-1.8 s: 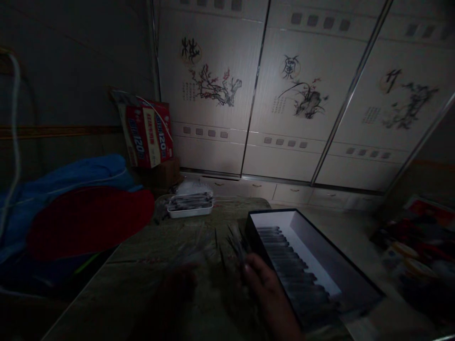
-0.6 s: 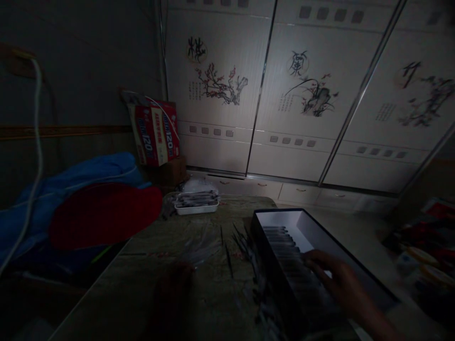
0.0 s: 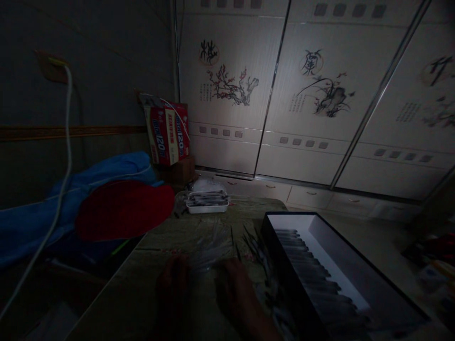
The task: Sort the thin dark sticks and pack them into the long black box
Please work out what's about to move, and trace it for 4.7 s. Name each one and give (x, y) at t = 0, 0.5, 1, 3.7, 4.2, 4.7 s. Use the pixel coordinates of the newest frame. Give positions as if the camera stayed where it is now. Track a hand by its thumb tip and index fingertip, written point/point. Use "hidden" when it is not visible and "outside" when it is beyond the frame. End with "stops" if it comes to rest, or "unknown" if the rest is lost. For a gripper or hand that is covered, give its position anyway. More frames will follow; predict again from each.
clear plastic sleeve with dark stick: (208, 260) (207, 264) (221, 260) (220, 284) (204, 265) (207, 266)
left hand: (184, 256)/(188, 260) (198, 262)/(199, 262) (210, 271)/(215, 268) (222, 275)/(221, 276) (206, 267)/(205, 265) (211, 269)/(211, 267)
right hand: (224, 281)/(217, 270) (223, 277)/(213, 274) (239, 263)/(234, 259) unknown

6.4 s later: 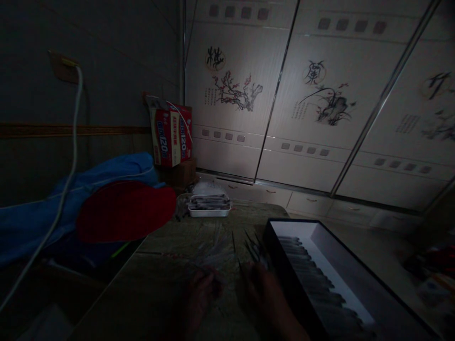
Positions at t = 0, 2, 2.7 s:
clear plastic sleeve with dark stick: (208, 272) (217, 278) (218, 279)

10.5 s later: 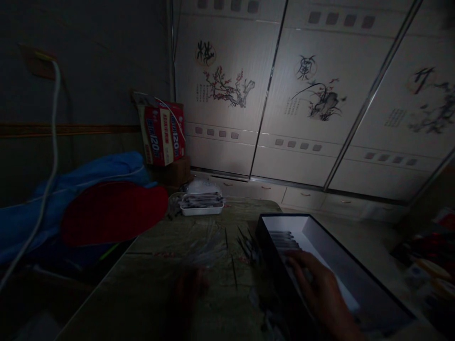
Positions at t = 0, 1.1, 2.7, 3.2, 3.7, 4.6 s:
clear plastic sleeve: hidden (213, 269) (192, 267) (200, 272) (202, 273) (206, 274)
thin dark stick: (234, 272) hidden (208, 285) (201, 273) hidden hidden
dark pointed tweezer-like stick: hidden hidden hidden (253, 263) (242, 268) (222, 279)
left hand: (202, 266)/(202, 273) (210, 283)/(216, 272) (198, 265)/(200, 268) (206, 274)/(203, 273) unknown
right hand: (292, 266)/(285, 259) (229, 277)/(223, 272) unknown

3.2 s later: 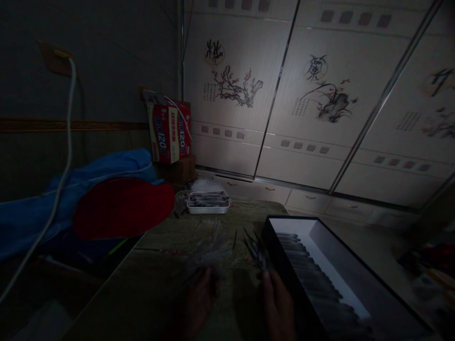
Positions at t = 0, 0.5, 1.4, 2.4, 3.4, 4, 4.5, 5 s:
clear plastic sleeve: (208, 271) (210, 272) (214, 274) (218, 276) stops
dark pointed tweezer-like stick: (262, 264) (251, 269) (230, 279) (230, 283) hidden hidden hidden hidden

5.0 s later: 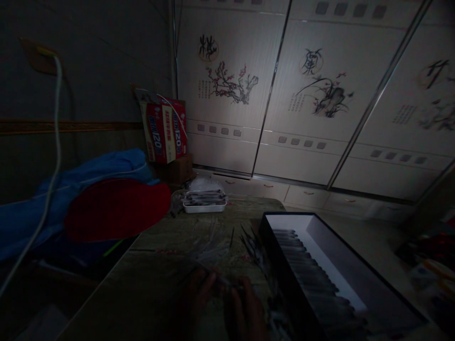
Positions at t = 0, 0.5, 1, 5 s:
clear plastic sleeve: (215, 276) (215, 276) (216, 278) (224, 273)
right hand: (236, 296)/(233, 285) (235, 300)/(232, 289) (235, 302)/(231, 289) (245, 288)/(243, 283)

